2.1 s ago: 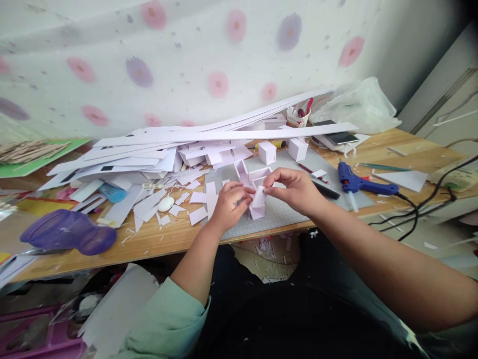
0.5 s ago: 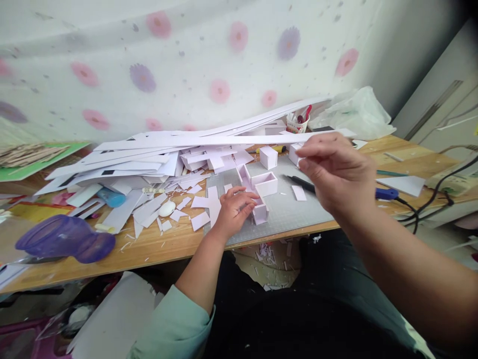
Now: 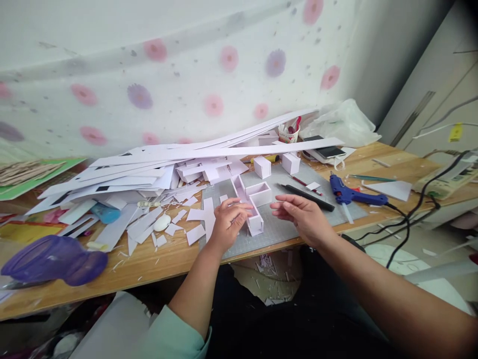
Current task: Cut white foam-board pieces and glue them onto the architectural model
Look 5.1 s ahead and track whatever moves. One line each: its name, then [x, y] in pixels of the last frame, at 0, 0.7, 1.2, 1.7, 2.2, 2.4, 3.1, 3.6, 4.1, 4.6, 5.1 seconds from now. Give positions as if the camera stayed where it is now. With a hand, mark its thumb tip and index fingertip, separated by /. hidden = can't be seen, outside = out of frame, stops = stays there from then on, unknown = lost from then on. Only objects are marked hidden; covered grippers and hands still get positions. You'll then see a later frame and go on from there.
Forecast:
small rectangular white foam-board piece: [249, 220] [257, 221] [256, 222] [257, 221] [257, 221] [257, 221] [247, 212] [268, 232] [276, 240] [278, 248] [290, 231]
left hand: [245, 212]/[252, 217] [255, 213]/[253, 220] [254, 214]/[253, 219] [254, 213]/[255, 220] [253, 214]/[254, 220] [251, 214]/[254, 219] [234, 207]/[234, 209] [248, 229]/[250, 233] [261, 243]/[266, 245] [268, 245]/[273, 251] [284, 226]/[288, 234]
right hand: [282, 203]/[276, 201] [271, 226]/[263, 224] [266, 230]/[262, 226] [260, 231]/[263, 228] [262, 228]/[264, 230] [262, 228]/[264, 230] [270, 230]/[260, 228] [287, 242]/[285, 241] [289, 244]/[286, 227] [317, 196]/[314, 187] [310, 197]/[308, 192]

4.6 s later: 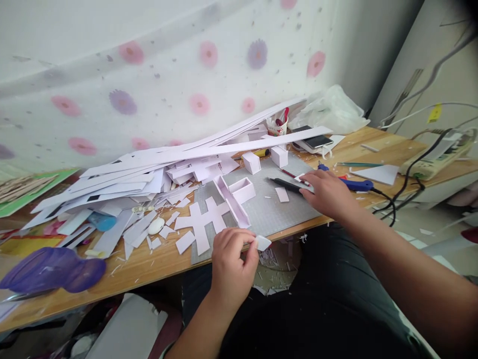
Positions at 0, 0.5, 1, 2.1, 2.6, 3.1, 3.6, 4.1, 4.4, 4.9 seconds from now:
small rectangular white foam-board piece: [261, 242] [273, 225] [276, 222] stops
black utility knife: [297, 188] [299, 185] [321, 233] [326, 252] [324, 251] [324, 250] [322, 246] [318, 243] [318, 243] [315, 246]
left hand: [251, 240]/[256, 246] [267, 221]/[271, 228] [272, 220]/[272, 226] [273, 221]/[274, 227] [272, 221]/[274, 228] [272, 220]/[274, 227] [272, 220]/[275, 227] [274, 219]/[277, 224] stops
right hand: [302, 188]/[300, 179] [296, 189]/[296, 184] [315, 244]/[307, 231] [316, 243]/[296, 223] [315, 243]/[296, 224] [316, 244]/[295, 224] [313, 242]/[294, 225] [311, 243]/[292, 226] [308, 245]/[291, 227] [307, 248]/[291, 229]

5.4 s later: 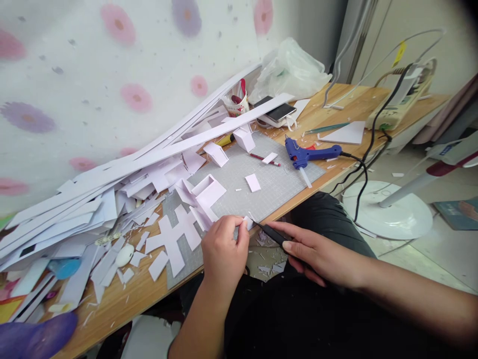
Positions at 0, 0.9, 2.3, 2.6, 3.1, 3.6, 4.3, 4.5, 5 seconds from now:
small rectangular white foam-board piece: [246, 223] [210, 235] [177, 257] [187, 254] [190, 255] [189, 256] [186, 259] [191, 260] [188, 234]
black utility knife: [287, 242] [295, 232] [266, 188] stops
blue hot glue gun: [304, 155] [304, 155] [313, 152] [300, 223] [275, 245] [274, 250] [279, 259] [288, 237] [313, 195]
left hand: [241, 222]/[245, 227] [190, 235]/[193, 238] [158, 262]/[166, 259] [170, 256]/[176, 255] [173, 257]/[179, 256] [171, 258]/[178, 257] [167, 259]/[174, 259] [170, 260]/[176, 260] [173, 235]/[177, 237]
right hand: [282, 243]/[267, 225] [286, 230]/[272, 209] [308, 162]/[305, 148] [276, 246]/[273, 235] [252, 269]/[270, 269] [251, 271]/[269, 270] [261, 284]/[271, 281] [270, 263]/[268, 252] [288, 218]/[291, 209]

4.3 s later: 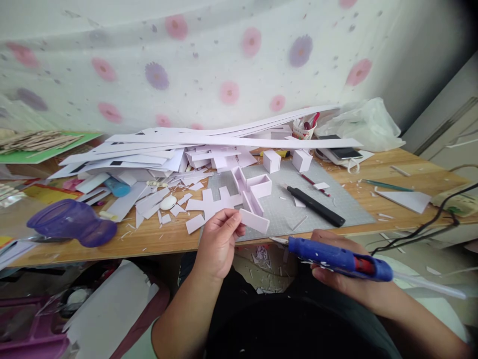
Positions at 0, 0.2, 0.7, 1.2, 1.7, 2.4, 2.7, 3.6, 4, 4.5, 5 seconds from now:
small rectangular white foam-board piece: [254, 221] [256, 224] [256, 205] [273, 215] [280, 235] [270, 229] [268, 228] [254, 218] [267, 226] [263, 201] [260, 204]
blue hot glue gun: [338, 258] [353, 245] [385, 225] [365, 236] [344, 245] [340, 252] [338, 253] [357, 196] [363, 200] stops
left hand: [243, 214]/[241, 217] [242, 216]/[242, 219] [245, 200]/[247, 203] [261, 205]/[262, 210] [270, 221]/[272, 225] [261, 217]/[262, 221] [258, 216]/[261, 219] [244, 208]/[245, 209] [260, 217]/[259, 214] [249, 200]/[253, 201] [247, 205]/[253, 206]
right hand: [310, 271]/[318, 274] [322, 259]/[321, 251] [346, 234]/[349, 229] [336, 245]/[333, 235] [319, 263]/[318, 257] [323, 268]/[311, 258] [322, 271]/[319, 265] [377, 204]/[360, 192] [288, 216]/[273, 209] [271, 190]/[272, 192] [265, 196]/[265, 198]

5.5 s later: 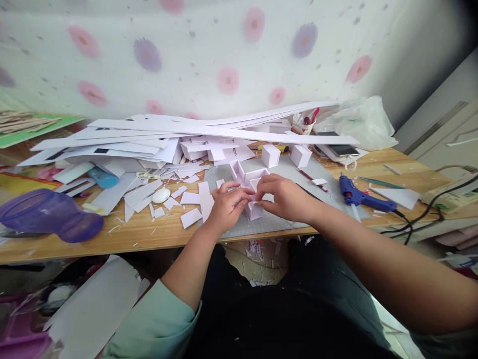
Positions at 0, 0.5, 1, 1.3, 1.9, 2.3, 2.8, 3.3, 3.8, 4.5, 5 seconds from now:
right hand: [262, 200]/[258, 205] [260, 204]/[256, 208] [259, 199]/[254, 203] [262, 197]/[257, 203] [264, 212]/[254, 212] [264, 209]/[254, 211] [272, 214]/[262, 206] [267, 211]/[255, 206] [265, 209]/[256, 207] [274, 227]/[262, 221] [267, 245]/[256, 233]

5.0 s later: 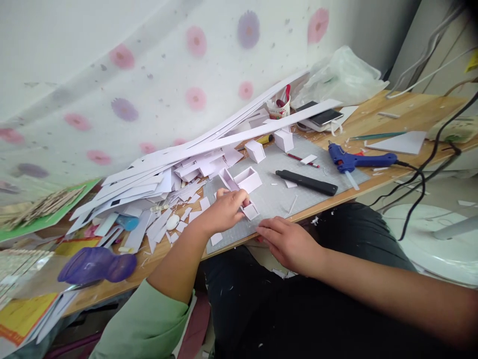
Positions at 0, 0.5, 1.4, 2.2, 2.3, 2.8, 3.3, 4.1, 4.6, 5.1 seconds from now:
thin white foam-board sliver: [293, 203] [293, 203] [293, 203] [293, 203] [293, 203] [293, 203] [293, 203] [293, 203] [294, 229] [307, 231]
left hand: [240, 211]/[245, 208] [239, 212]/[245, 208] [247, 213]/[251, 209] [246, 214]/[251, 211] [246, 214]/[251, 211] [243, 214]/[248, 206] [246, 211]/[249, 214] [236, 215]/[238, 208] [280, 231]/[281, 219] [286, 218]/[288, 211]
right hand: [266, 241]/[254, 233] [262, 241]/[254, 229] [268, 231]/[255, 219] [262, 224]/[251, 207] [263, 224]/[250, 208] [265, 222]/[256, 201] [261, 224]/[252, 215] [298, 202]/[293, 191] [307, 234]/[302, 237] [312, 225]/[306, 227]

